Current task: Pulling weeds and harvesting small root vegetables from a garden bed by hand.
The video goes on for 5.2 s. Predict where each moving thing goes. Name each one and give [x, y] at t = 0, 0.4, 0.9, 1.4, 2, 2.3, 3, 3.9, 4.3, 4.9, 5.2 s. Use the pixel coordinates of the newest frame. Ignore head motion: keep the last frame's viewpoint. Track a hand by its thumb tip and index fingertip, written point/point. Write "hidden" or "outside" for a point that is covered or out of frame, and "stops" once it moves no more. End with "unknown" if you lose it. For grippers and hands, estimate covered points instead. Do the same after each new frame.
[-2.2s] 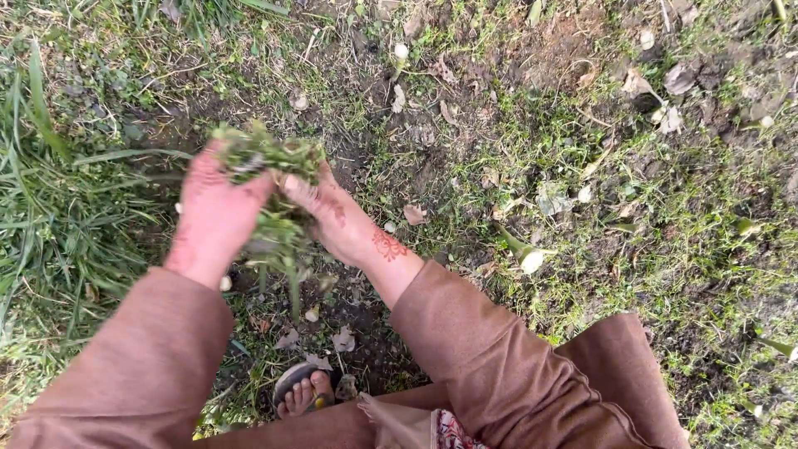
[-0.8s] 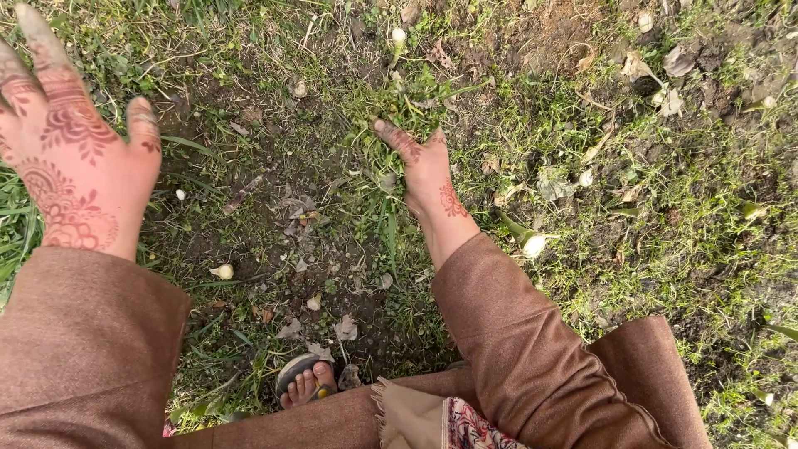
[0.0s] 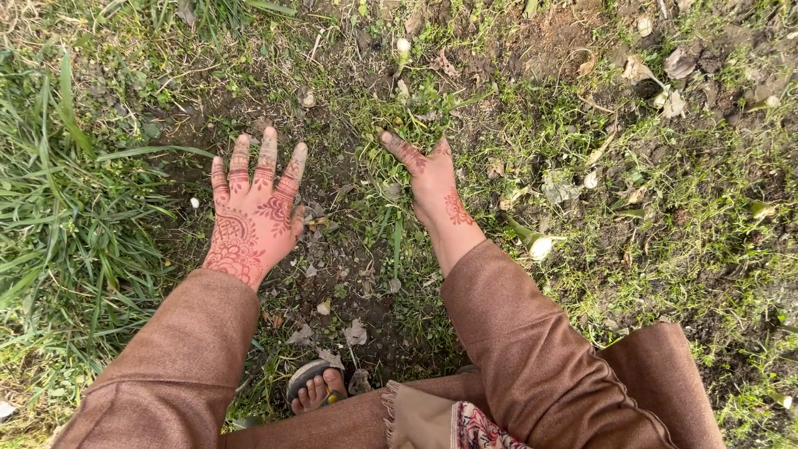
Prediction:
large bunch of green weeds: [401, 168] [401, 167] [405, 169] [356, 184] [343, 222] [314, 225] [255, 247] [341, 231] [405, 174] [387, 176] [389, 177]
left hand: [298, 208]/[303, 145] [300, 216]/[309, 155] [329, 223]/[345, 165] [361, 182]/[317, 132] [337, 213]/[303, 198] [312, 208]/[276, 193] [255, 231]/[210, 216] [357, 229]/[337, 183] [409, 188]/[390, 145] [369, 183]/[379, 153] [369, 180]/[382, 155]
right hand: [382, 139]/[442, 137] [382, 143]/[439, 136] [389, 145]/[441, 141] [324, 190]/[371, 155] [326, 235]/[342, 197] [362, 198]/[356, 182] [379, 189]/[379, 189] [360, 179]/[354, 169] [491, 153]/[497, 128] outside outside

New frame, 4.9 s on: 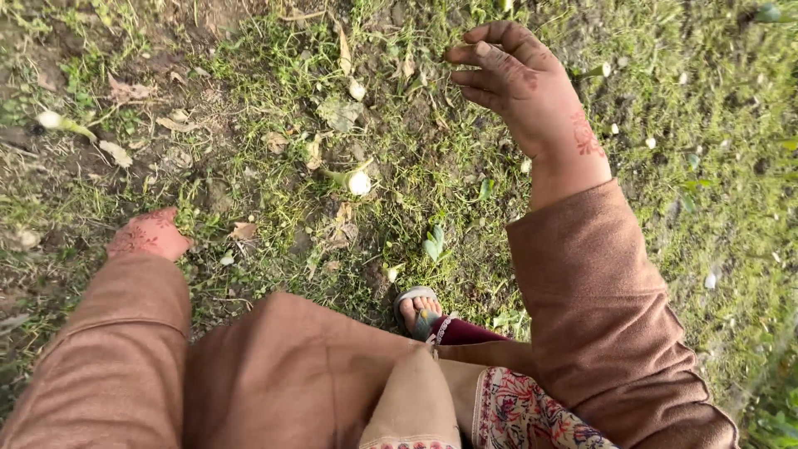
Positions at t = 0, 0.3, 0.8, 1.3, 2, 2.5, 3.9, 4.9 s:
left hand: [186, 244]/[172, 208] [182, 244]/[176, 208] [183, 249]/[177, 232] [195, 251]/[186, 231] [195, 251]/[189, 230] [198, 250]/[188, 228] [198, 248]/[191, 233] [194, 247]/[180, 220]
right hand: [474, 49]/[469, 39] [499, 7]/outside [332, 66]/[347, 12] [286, 82]/[287, 71] [280, 168]/[269, 137] [292, 184]/[279, 176] [252, 148]/[249, 156] [336, 84]/[311, 58]

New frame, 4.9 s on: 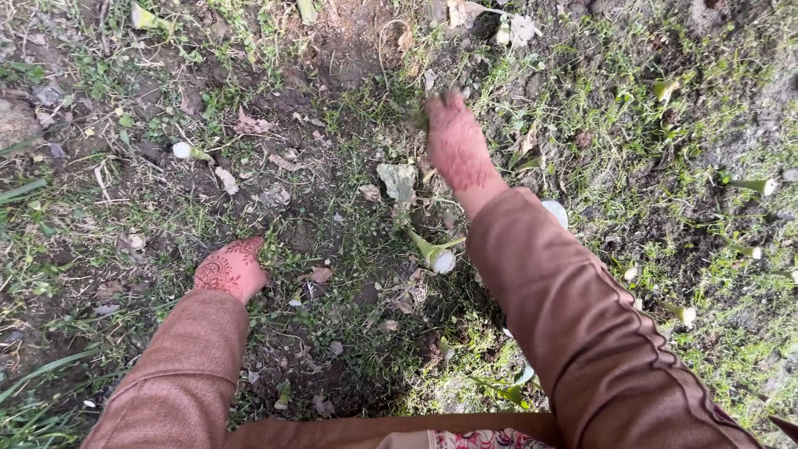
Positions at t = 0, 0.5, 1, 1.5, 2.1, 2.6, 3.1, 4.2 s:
large bunch of green weeds: [279, 259] [281, 251] [372, 235] [510, 263] [267, 183] [363, 196] [364, 179] hidden
left hand: [266, 273]/[261, 240] [269, 270]/[260, 238] [395, 271]/[349, 147] [526, 319]/[493, 200] [275, 193]/[209, 139] [358, 212]/[326, 161] [361, 200]/[315, 154] unknown
right hand: [445, 144]/[427, 110] [392, 181]/[395, 146] [402, 224]/[371, 194] [578, 154]/[492, 117] outside [669, 294]/[669, 287] [651, 243]/[643, 245] unknown

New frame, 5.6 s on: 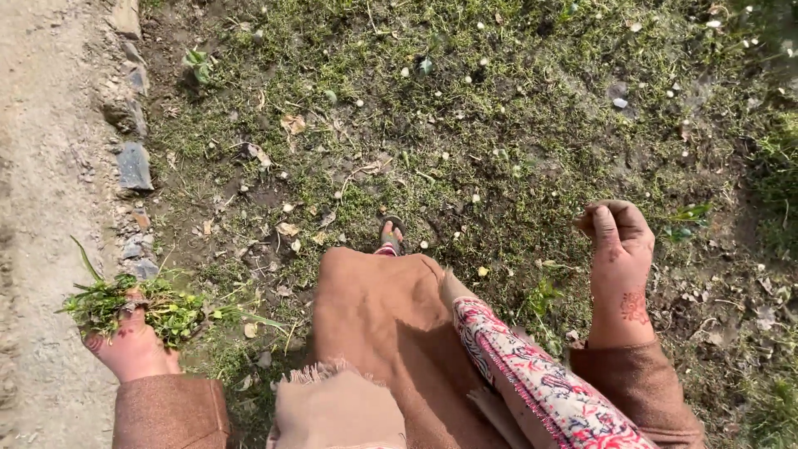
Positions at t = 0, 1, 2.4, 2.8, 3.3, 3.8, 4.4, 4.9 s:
large bunch of green weeds: [140, 312] outside outside [354, 33] [363, 37] [362, 38] [367, 29] [369, 23]
left hand: [172, 334]/[135, 335] outside outside [348, 28]/[344, 33] [355, 30]/[353, 33] [359, 36]/[350, 34] [366, 28]/[359, 25] [368, 22]/[359, 17]
right hand: [599, 206]/[592, 207] outside outside outside outside outside outside outside

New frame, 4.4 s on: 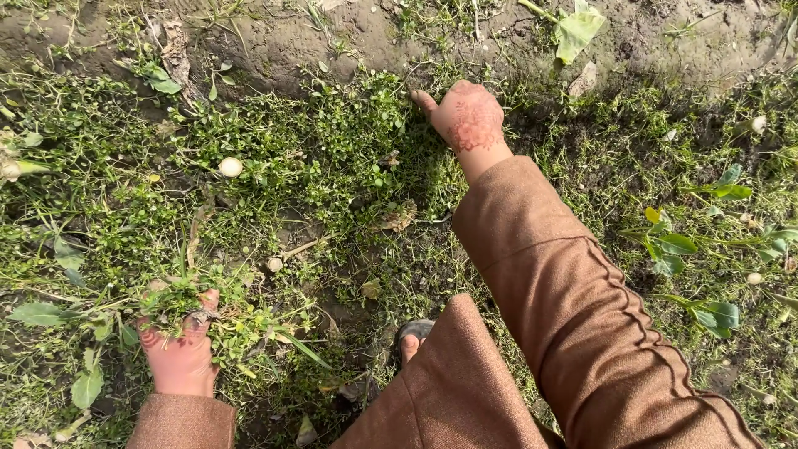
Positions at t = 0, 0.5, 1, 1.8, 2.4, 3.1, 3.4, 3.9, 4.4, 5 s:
large bunch of green weeds: [202, 312] [198, 318] [202, 319] [204, 321] [208, 314] [203, 321] [211, 320] [202, 314] [206, 322] [279, 281]
left hand: [193, 319]/[174, 297] [194, 322]/[169, 295] [200, 330]/[174, 303] [197, 330]/[172, 310] [192, 326]/[166, 311] [159, 323]/[160, 301] [201, 322]/[179, 297] [189, 322]/[163, 302] [201, 334]/[173, 311] [291, 307]/[261, 240]
right hand: [410, 91]/[454, 115] [409, 155]/[412, 151] [414, 157]/[393, 141] [404, 194]/[398, 176] [420, 174]/[449, 140] [442, 198]/[440, 213] [477, 160]/[504, 124] [451, 193]/[446, 175] [418, 190]/[419, 163] [293, 241]/[295, 209]

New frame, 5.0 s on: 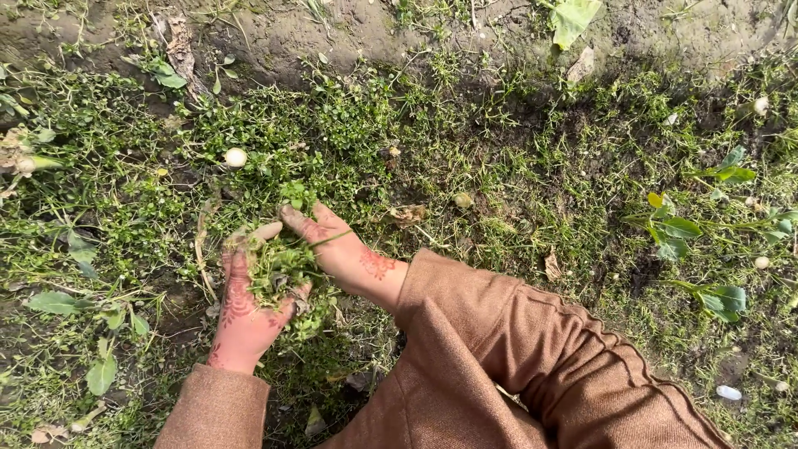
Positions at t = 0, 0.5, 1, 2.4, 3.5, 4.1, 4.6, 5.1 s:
large bunch of green weeds: [284, 268] [290, 269] [267, 264] [192, 323] [206, 328] stops
small clump of leafy weeds: [337, 125] [337, 125] [337, 125] [330, 125] [292, 179] [275, 152] [294, 180] [260, 189]
left hand: [297, 293]/[266, 228] [299, 297]/[265, 241] [273, 274]/[247, 261] [209, 334]/[148, 330] [223, 334]/[171, 325] [223, 338]/[175, 333] [220, 337]/[198, 327] [224, 345]/[190, 330]
right hand: [297, 229]/[299, 199] [299, 235]/[287, 235] [313, 230]/[298, 239] [357, 148]/[337, 140] [320, 195]/[316, 193] [304, 149]/[263, 132] [324, 213]/[316, 185] [279, 197]/[268, 193]

